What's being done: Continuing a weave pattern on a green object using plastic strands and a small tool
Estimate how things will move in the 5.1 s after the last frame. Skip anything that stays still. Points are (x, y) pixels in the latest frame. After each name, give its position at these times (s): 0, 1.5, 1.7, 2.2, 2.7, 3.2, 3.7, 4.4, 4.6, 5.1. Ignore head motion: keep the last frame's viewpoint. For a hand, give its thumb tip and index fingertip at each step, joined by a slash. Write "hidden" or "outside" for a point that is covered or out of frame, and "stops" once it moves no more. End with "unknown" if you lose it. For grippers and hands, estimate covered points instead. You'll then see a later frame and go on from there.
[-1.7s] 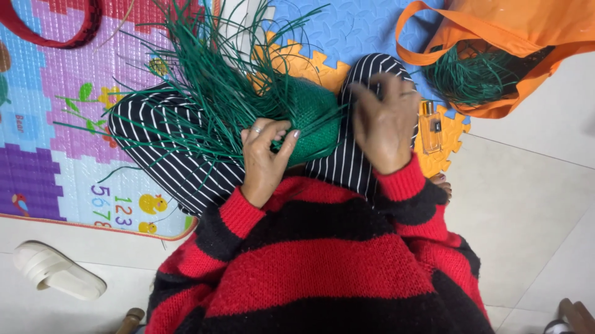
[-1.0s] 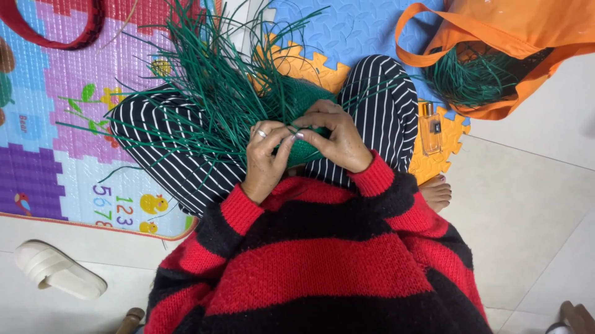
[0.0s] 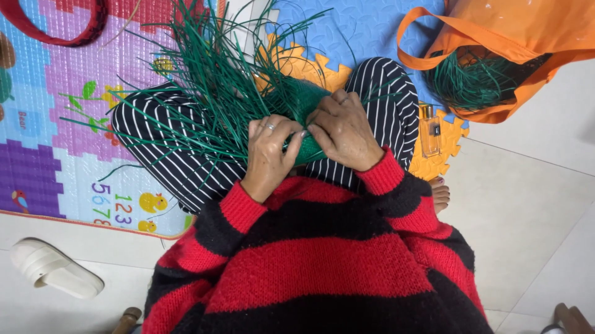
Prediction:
left hand: (305, 134)/(301, 131) (299, 131)/(300, 127) (300, 132)/(299, 126) (301, 127)/(297, 129) (302, 126)/(293, 128) (299, 128)/(299, 124) (303, 131)/(297, 118) (303, 121)/(295, 124) (303, 121)/(298, 122) (299, 120)/(300, 117)
right hand: (307, 124)/(310, 123) (311, 127)/(299, 127) (311, 122)/(297, 118) (307, 124)/(310, 123) (358, 102)/(363, 101) (309, 123)/(306, 117) (309, 118)/(304, 114) (319, 112)/(325, 112) (319, 113)/(318, 111) (314, 118)/(302, 116)

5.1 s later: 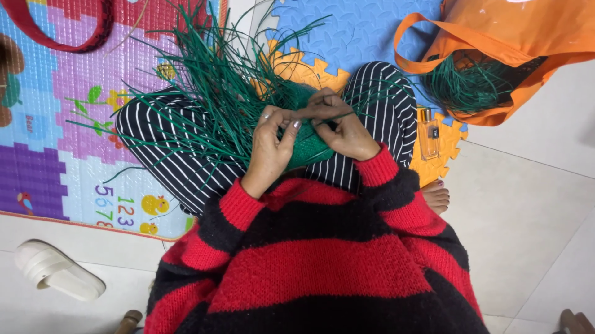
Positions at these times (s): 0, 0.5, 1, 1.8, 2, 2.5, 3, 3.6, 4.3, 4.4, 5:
green woven piece with loose plastic strands: (297, 106) (301, 111) (301, 111) (302, 117) (301, 118) (301, 113) (303, 117) (301, 114) (305, 111) (306, 110) (306, 116)
right hand: (312, 120)/(300, 119) (308, 117)/(309, 117) (367, 91)/(374, 86) (308, 113)/(294, 109) (307, 114)/(300, 109) (309, 112)/(312, 115) (310, 117)/(302, 107) (308, 110)/(304, 107) (319, 110)/(319, 102) (315, 112)/(312, 106) (312, 109)/(309, 108)

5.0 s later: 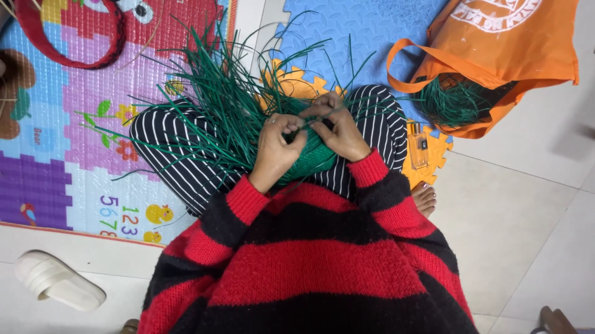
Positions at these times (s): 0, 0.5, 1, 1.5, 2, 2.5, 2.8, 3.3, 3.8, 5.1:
green woven piece with loose plastic strands: (306, 127) (306, 126) (303, 125) (302, 127) (300, 126) (300, 118) (297, 123) (296, 126) (294, 129) (290, 128)
left hand: (305, 133)/(301, 125) (300, 123)/(297, 127) (297, 120)/(293, 126) (294, 122)/(289, 130) (291, 119)/(290, 134) (301, 122)/(291, 130) (303, 140)/(295, 129) (296, 152)/(290, 132) (298, 157)/(285, 141) (298, 151)/(296, 149)
right hand: (312, 121)/(310, 120) (310, 121)/(311, 121) (315, 119)/(314, 121) (334, 117)/(345, 85) (292, 135)/(297, 108) (307, 105)/(322, 116) (317, 120)/(329, 109) (314, 131)/(327, 109) (327, 132)/(335, 113) (302, 145)/(305, 144)

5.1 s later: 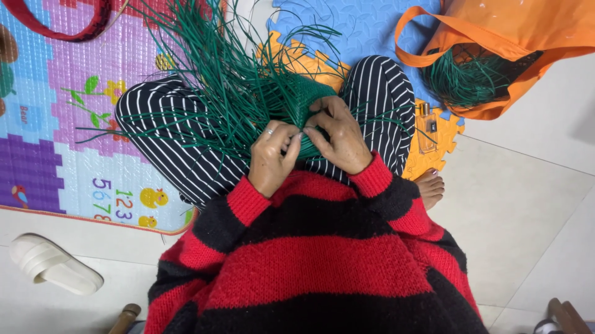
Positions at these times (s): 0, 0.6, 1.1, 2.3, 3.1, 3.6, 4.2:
right hand: (305, 128)/(308, 127) (376, 103)/(382, 101) (312, 130)/(311, 129) (333, 117)/(335, 116) (309, 130)/(309, 124) (311, 121)/(308, 119) (307, 122)/(310, 126)

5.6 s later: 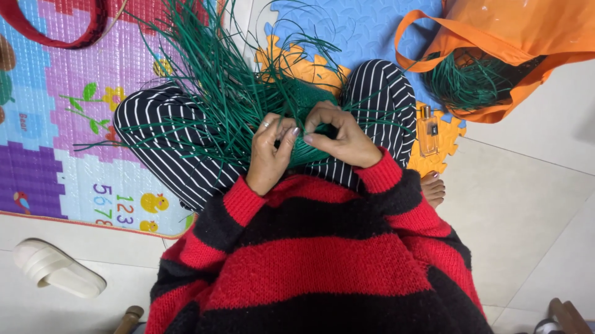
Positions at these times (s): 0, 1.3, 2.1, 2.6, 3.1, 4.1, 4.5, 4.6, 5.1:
left hand: (297, 127)/(299, 125) (299, 122)/(295, 125) (305, 124)/(297, 122) (303, 127)/(297, 123) (303, 128)/(305, 123) (302, 117)/(299, 121) (305, 120)/(301, 119) (304, 121)/(304, 119) (309, 127)/(304, 116)
right hand: (306, 140)/(306, 133) (306, 126)/(316, 122) (312, 122)/(305, 114) (310, 40)/(306, 31) (317, 123)/(309, 118) (318, 113)/(321, 115) (338, 101)/(335, 89) (322, 112)/(320, 104) (315, 110)/(312, 108)

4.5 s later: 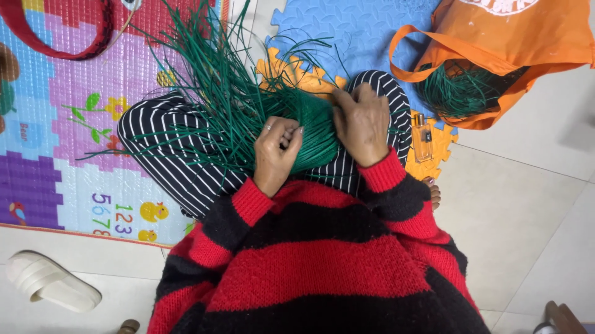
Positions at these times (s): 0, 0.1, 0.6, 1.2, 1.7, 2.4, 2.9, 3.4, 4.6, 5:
left hand: (303, 129)/(298, 128) (302, 130)/(301, 127) (307, 135)/(301, 124) (301, 126)/(299, 131) (304, 128)/(304, 126) (308, 129)/(304, 126) (306, 127)/(305, 124) (300, 123)/(303, 121) (304, 119)/(299, 122) (300, 116)/(297, 118)
right hand: (335, 110)/(332, 98) (319, 121)/(317, 113) (312, 119)/(309, 117) (313, 121)/(318, 124) (310, 125)/(310, 122) (311, 121)/(311, 119) (310, 122)/(314, 122) (315, 116)/(307, 123) (315, 117)/(317, 119) (319, 121)/(327, 96)

